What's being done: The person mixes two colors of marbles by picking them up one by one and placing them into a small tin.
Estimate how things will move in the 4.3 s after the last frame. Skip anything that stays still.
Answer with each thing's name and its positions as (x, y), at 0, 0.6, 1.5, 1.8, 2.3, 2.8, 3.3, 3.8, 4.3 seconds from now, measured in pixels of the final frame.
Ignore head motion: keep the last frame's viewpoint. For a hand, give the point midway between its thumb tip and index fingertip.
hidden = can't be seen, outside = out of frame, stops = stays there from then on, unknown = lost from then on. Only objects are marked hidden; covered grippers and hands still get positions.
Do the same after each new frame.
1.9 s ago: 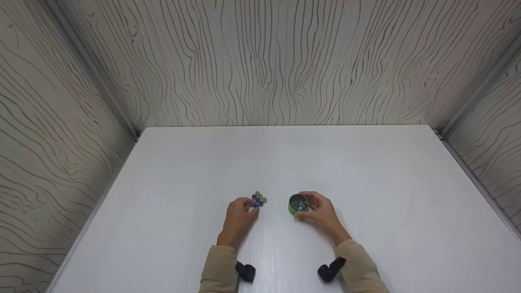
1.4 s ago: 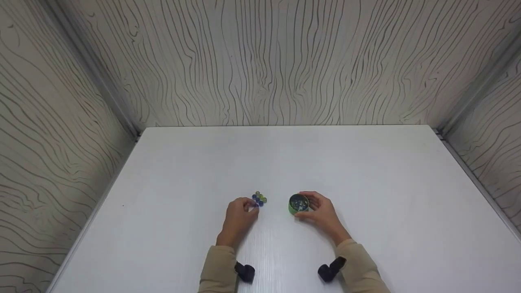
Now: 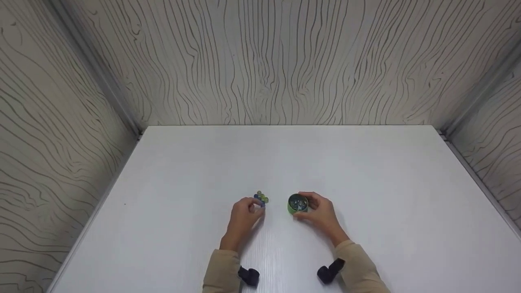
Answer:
blue marble: (262, 205) (267, 206) (273, 199) (275, 197) (278, 198) (283, 198) (287, 200) (289, 202) (291, 204)
left hand: (269, 215) (274, 213) (280, 207) (282, 205) (285, 206) (290, 206) (293, 208) (295, 210) (297, 212)

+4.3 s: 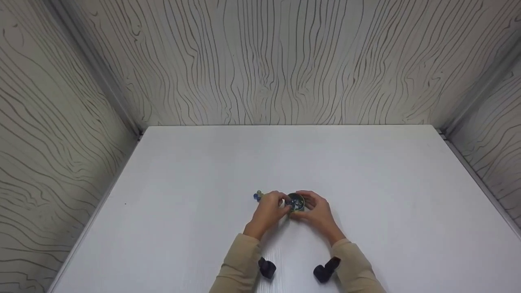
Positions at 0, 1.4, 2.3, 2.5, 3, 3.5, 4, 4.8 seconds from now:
left hand: (296, 211) (289, 208) (280, 204) (279, 204) (272, 202) (267, 200) (263, 200) (261, 202)

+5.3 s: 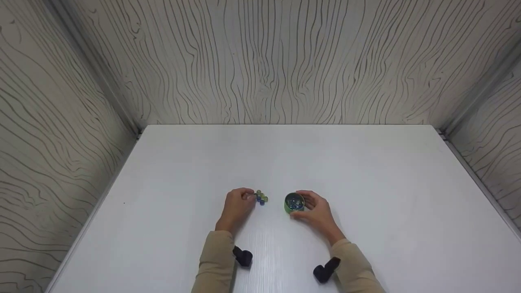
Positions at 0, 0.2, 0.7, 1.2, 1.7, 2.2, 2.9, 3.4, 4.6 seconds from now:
blue marble: (255, 195) (255, 195) (255, 195) (255, 194) (254, 194) (253, 194) (253, 194) (256, 192) (265, 192)

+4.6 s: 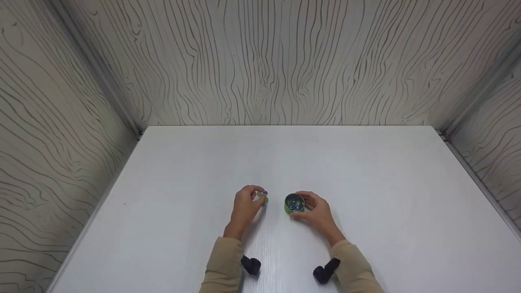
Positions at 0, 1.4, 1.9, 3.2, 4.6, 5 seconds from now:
blue marble: (265, 193) (280, 197) (284, 198) (288, 201) hidden hidden
left hand: (271, 201) (287, 205) (289, 205) (294, 208) (284, 206) (279, 206)

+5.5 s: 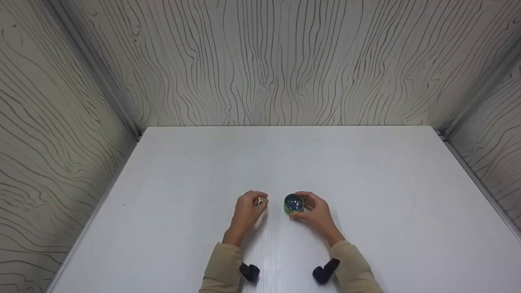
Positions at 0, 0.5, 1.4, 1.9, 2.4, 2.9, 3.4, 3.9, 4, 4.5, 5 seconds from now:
left hand: (273, 206) (270, 206) (264, 209) stops

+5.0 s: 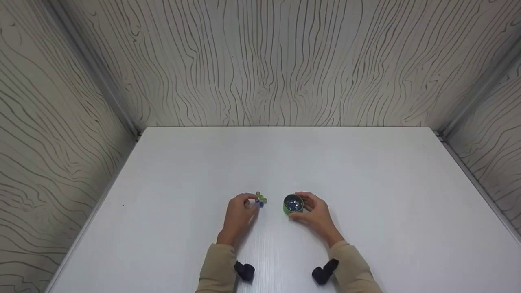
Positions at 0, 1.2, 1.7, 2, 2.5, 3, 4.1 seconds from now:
blue marble: (257, 201) (270, 200) (275, 200) (279, 203) (285, 203) stops
left hand: (264, 209) (276, 208) (283, 209) (287, 210) (291, 211) stops

